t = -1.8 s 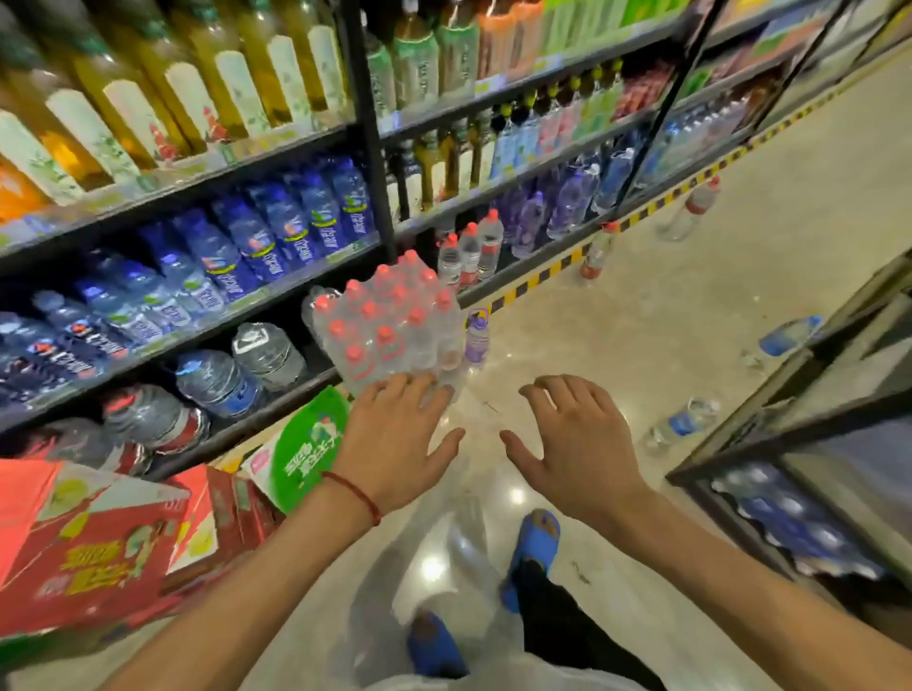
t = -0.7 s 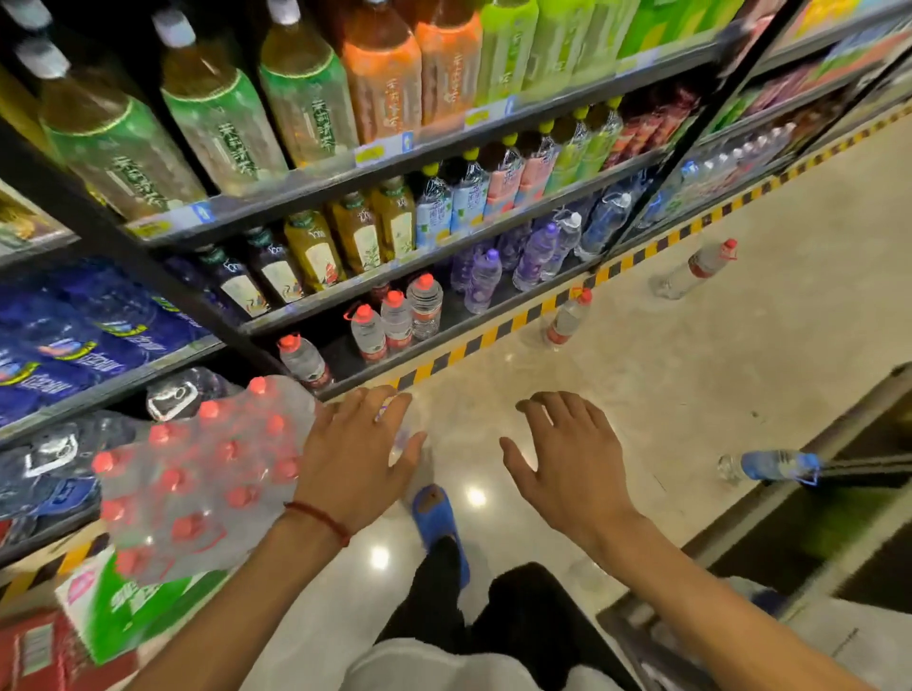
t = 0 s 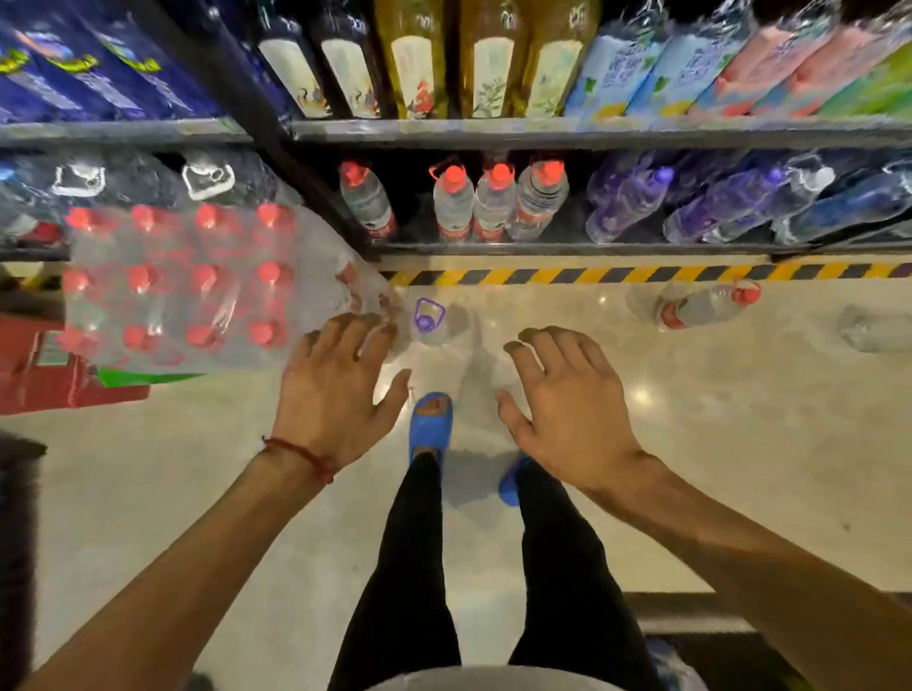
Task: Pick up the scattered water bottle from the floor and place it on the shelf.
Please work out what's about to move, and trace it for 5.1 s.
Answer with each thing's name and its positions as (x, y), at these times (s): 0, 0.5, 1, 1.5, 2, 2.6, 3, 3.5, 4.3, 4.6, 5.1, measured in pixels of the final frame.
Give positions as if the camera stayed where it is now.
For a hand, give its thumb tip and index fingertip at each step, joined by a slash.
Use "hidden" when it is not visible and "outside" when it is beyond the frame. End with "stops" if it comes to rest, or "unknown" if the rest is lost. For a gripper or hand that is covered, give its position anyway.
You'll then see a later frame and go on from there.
purple-label water bottle with purple cap: (432, 322) (432, 322) (428, 330) (453, 330) (499, 321) (512, 332) (565, 344) (695, 345) (696, 286) (665, 277) (667, 261)
left hand: (398, 374)/(383, 337) (420, 397)/(408, 371) (412, 374)/(403, 357) (412, 379)/(403, 361) (480, 342)/(468, 304) (493, 348)/(485, 328) (539, 368)/(536, 332) (658, 381)/(664, 323) (660, 315)/(665, 267) (641, 307)/(638, 262) (648, 296)/(647, 260)
right hand: (508, 388)/(523, 351) (475, 391)/(483, 366) (412, 346)/(427, 312) (447, 338)/(461, 316) (501, 316)/(503, 311) (523, 323)/(523, 319) (592, 332)/(592, 326) (729, 341)/(750, 324) (707, 280)/(725, 272) (667, 279)/(681, 273) (659, 270)/(680, 255)

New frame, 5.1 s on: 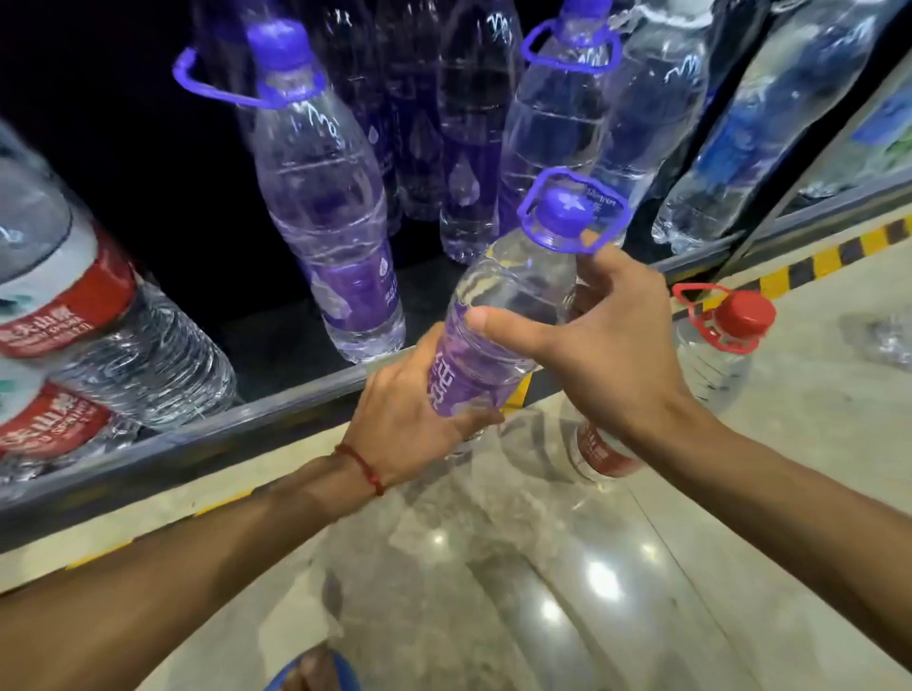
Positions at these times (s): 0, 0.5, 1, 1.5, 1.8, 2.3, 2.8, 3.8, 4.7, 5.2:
purple-label water bottle with purple cap: (506, 306) (505, 147) (474, 159) (462, 167) (451, 165) (439, 177) (447, 206) stops
red-label water bottle with red cap: (698, 370) (698, 370) (698, 370) (698, 370) (698, 370) (698, 370) (698, 370) (698, 370) (787, 433) (753, 445)
left hand: (513, 411)/(470, 329) (522, 263)/(461, 186) (510, 244)/(427, 199) (504, 247)/(417, 203) (477, 249)/(395, 206) (448, 267)/(387, 224) (446, 297)/(404, 238) (588, 427)/(584, 361) (724, 500)/(704, 398) (692, 497)/(670, 423)
right hand: (476, 318)/(512, 259) (488, 143)/(527, 17) (459, 170)/(484, 53) (461, 169)/(480, 69) (455, 151)/(464, 48) (456, 160)/(450, 50) (477, 154)/(485, 96) (697, 354)/(730, 290) (861, 386)/outside (842, 400)/outside

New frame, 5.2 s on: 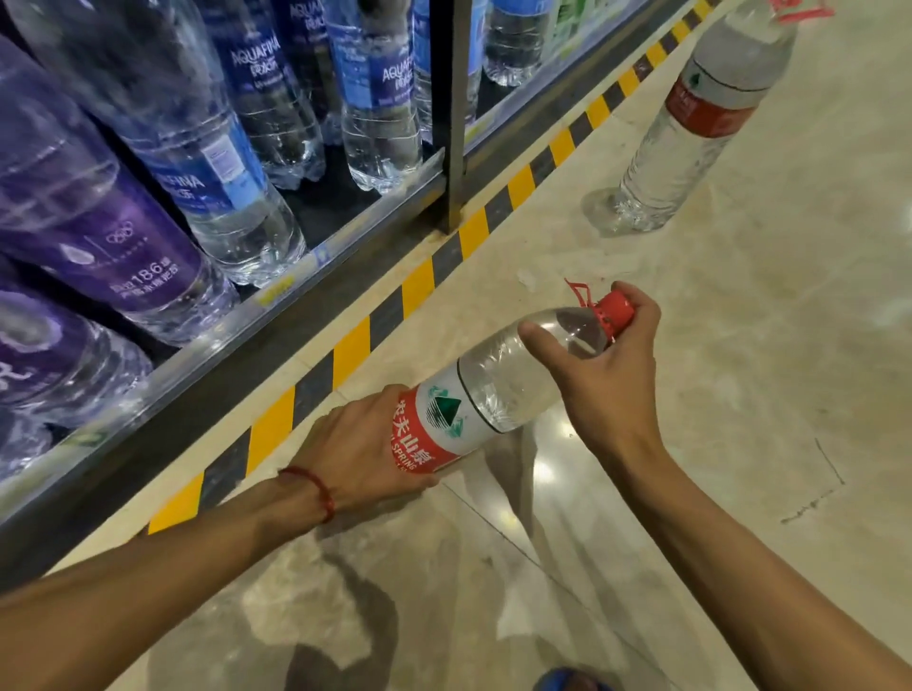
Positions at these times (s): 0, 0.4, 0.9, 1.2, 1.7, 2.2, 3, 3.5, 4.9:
red-label water bottle with red cap: (499, 385) (304, 456) (79, 523) (16, 594) outside hidden hidden hidden hidden
left hand: (448, 474)/(420, 397) (276, 588)/(230, 479) (106, 689)/(28, 598) outside outside outside unknown
right hand: (525, 327)/(603, 283) (300, 381)/(403, 299) (2, 456)/(95, 359) outside/(16, 439) outside unknown

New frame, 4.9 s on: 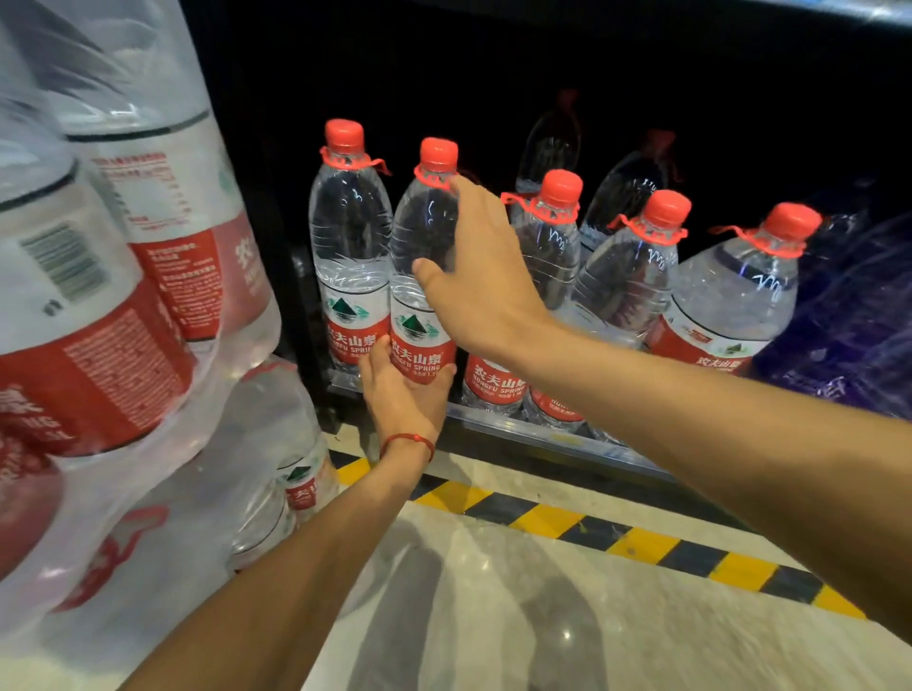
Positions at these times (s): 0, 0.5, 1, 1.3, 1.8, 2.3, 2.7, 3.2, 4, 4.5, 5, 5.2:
left hand: (452, 366)/(390, 339) (484, 393)/(467, 347) (758, 367)/(736, 309) outside unknown
right hand: (425, 264)/(448, 183) (568, 399)/(578, 372) (848, 418)/(843, 410) outside unknown

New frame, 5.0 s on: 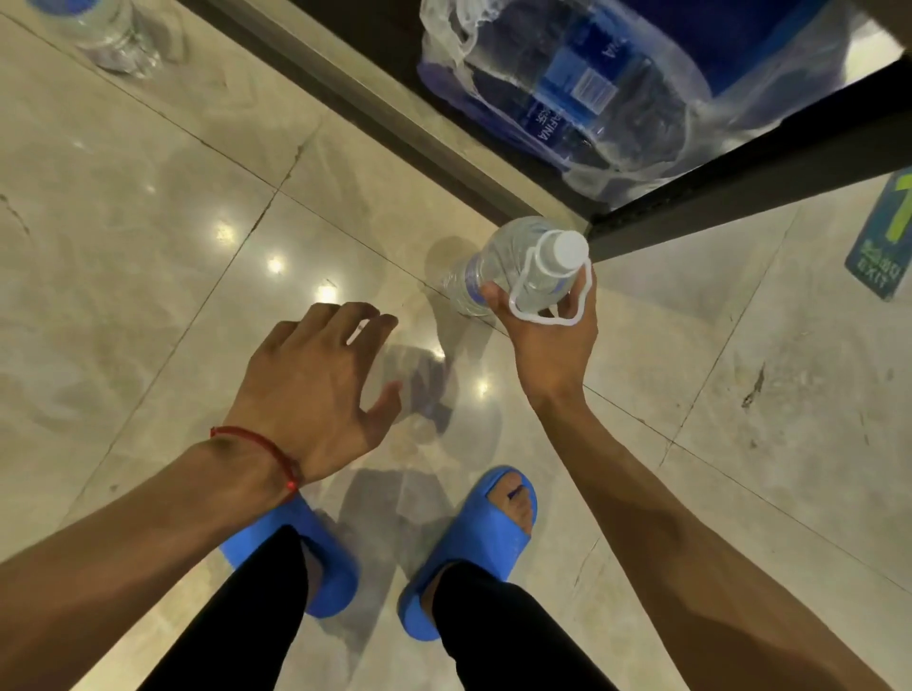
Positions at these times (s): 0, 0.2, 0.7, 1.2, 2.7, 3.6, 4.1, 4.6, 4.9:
blue-label Aquafina bottle with white cap: (513, 268) (546, 278) (600, 324) (611, 346) hidden hidden hidden hidden hidden
left hand: (393, 386)/(380, 327) (421, 378)/(409, 319) (539, 345)/(554, 270) (541, 346)/(554, 289) unknown
right hand: (490, 281)/(560, 240) (542, 277)/(603, 271) (627, 342)/(639, 335) (645, 357)/(640, 351) unknown

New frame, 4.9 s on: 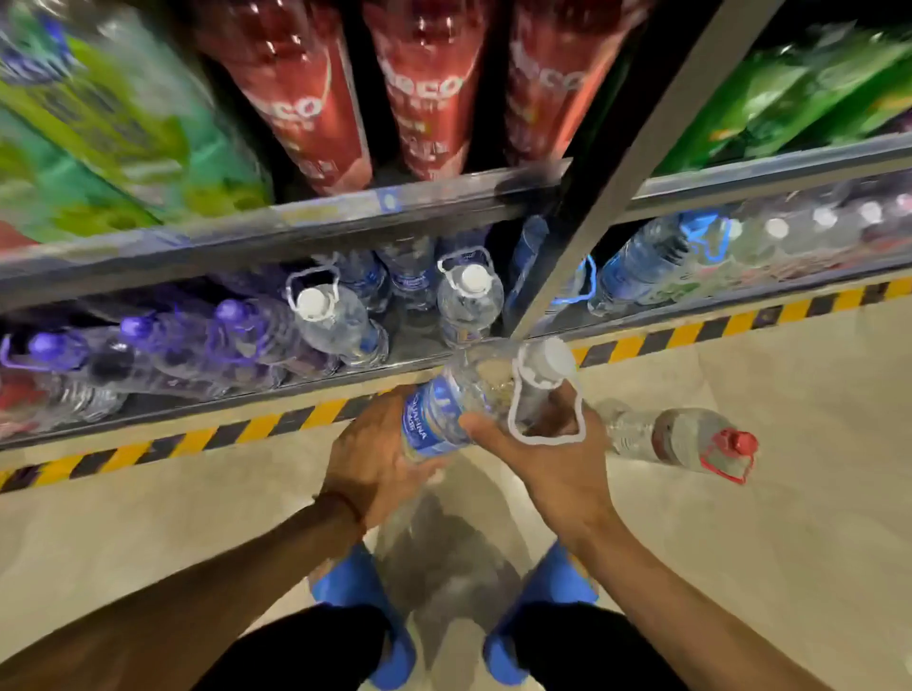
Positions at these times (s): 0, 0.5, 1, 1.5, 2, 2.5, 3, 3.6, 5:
blue-label Aquafina bottle with white cap: (477, 395) (453, 392) (424, 419) (397, 385) (403, 361) (399, 372) (398, 355) stops
left hand: (452, 452)/(429, 393) (448, 405)/(427, 362) (445, 406)/(421, 377) (433, 361)/(397, 327) (435, 354)/(402, 321) (431, 354)/(398, 328) (425, 344)/(388, 321) (427, 338)/(392, 315) (450, 401)/(447, 376)
right hand: (469, 424)/(504, 381) (446, 407)/(473, 364) (419, 415)/(438, 371) (397, 385)/(406, 333) (405, 366)/(417, 308) (395, 375)/(412, 315) (394, 346)/(409, 296) (426, 330)/(426, 294) (495, 403)/(510, 394)

